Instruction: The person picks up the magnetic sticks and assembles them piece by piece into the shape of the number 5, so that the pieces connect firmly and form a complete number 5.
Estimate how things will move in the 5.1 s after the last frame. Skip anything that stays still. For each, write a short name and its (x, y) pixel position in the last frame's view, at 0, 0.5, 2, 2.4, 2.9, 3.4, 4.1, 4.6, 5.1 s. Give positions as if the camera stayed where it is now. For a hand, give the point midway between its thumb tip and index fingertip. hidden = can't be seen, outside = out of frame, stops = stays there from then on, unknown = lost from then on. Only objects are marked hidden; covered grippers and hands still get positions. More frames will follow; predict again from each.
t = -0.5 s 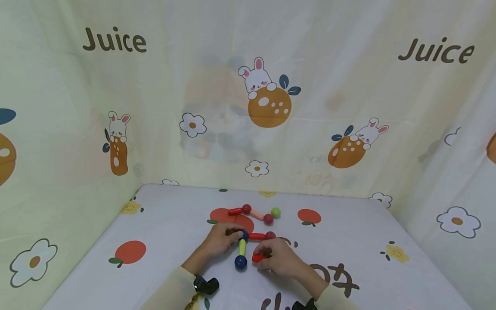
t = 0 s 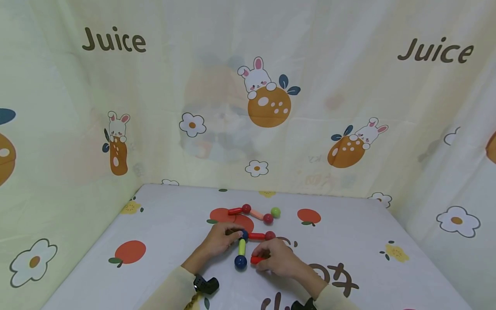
right hand: (260, 259) (259, 260) (258, 262) (258, 262) (259, 262) (258, 261) (261, 254) (266, 240) (273, 231)

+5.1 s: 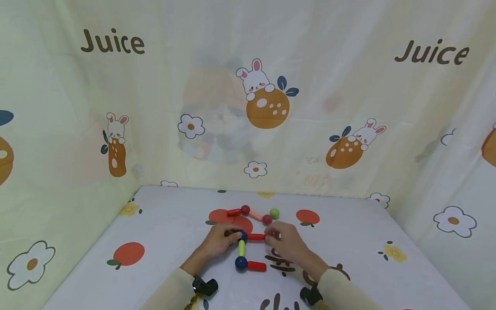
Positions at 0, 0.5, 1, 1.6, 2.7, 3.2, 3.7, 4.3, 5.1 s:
green magnetic ball: (274, 214) (274, 214) (274, 214) (275, 213) (274, 214) (277, 217) (280, 218) (283, 218) (284, 223)
right hand: (272, 232) (275, 225) (279, 216) (278, 210) (280, 213) (281, 218) (283, 217) stops

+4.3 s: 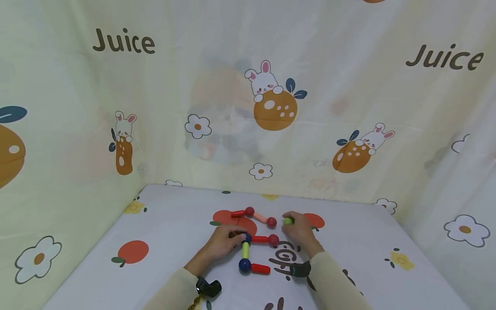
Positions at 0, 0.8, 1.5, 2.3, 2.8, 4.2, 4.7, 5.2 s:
green magnetic ball: (288, 221) (289, 226) (292, 229) (289, 239) (282, 249) (276, 266) stops
right hand: (290, 219) (291, 221) (294, 223) (292, 233) (285, 241) (276, 262) (274, 266) (273, 267)

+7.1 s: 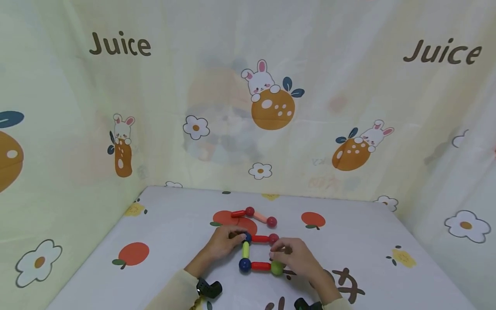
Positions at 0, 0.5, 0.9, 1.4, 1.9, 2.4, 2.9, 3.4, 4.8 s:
pink magnetic stick: (260, 216) (260, 216) (260, 216) (259, 217) (257, 216) (258, 214) (259, 214) hidden (269, 205)
red magnetic stick with red ball: (244, 213) (244, 213) (244, 213) (244, 213) (244, 213) (244, 211) (245, 212) (238, 224) (238, 224)
right hand: (276, 249) (275, 229) (275, 219) (268, 214) (262, 214) (262, 214) (263, 212) (263, 213) (271, 204)

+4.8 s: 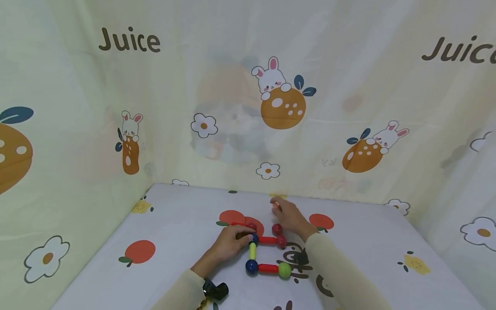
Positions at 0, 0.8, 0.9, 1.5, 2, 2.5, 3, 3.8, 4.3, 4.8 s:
pink magnetic stick: (277, 206) (285, 206) (285, 206) (289, 210) (289, 214) (292, 222) (295, 229) (296, 237) (297, 243) (297, 249)
right hand: (278, 205) (287, 204) (287, 203) (293, 204) (293, 210) (296, 217) (300, 223) (301, 230) (301, 235) (301, 240)

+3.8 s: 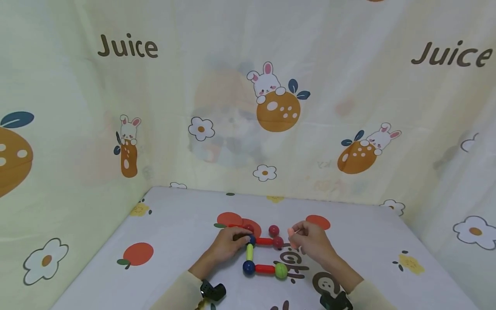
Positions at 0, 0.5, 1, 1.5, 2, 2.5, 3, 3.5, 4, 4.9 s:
pink magnetic stick: (292, 238) (293, 243) (293, 249) (293, 255) (291, 263) (289, 270) (290, 279) (288, 285) (286, 287) (283, 287)
right hand: (297, 230) (297, 235) (297, 240) (296, 247) (296, 254) (295, 262) (293, 269) (291, 276) stops

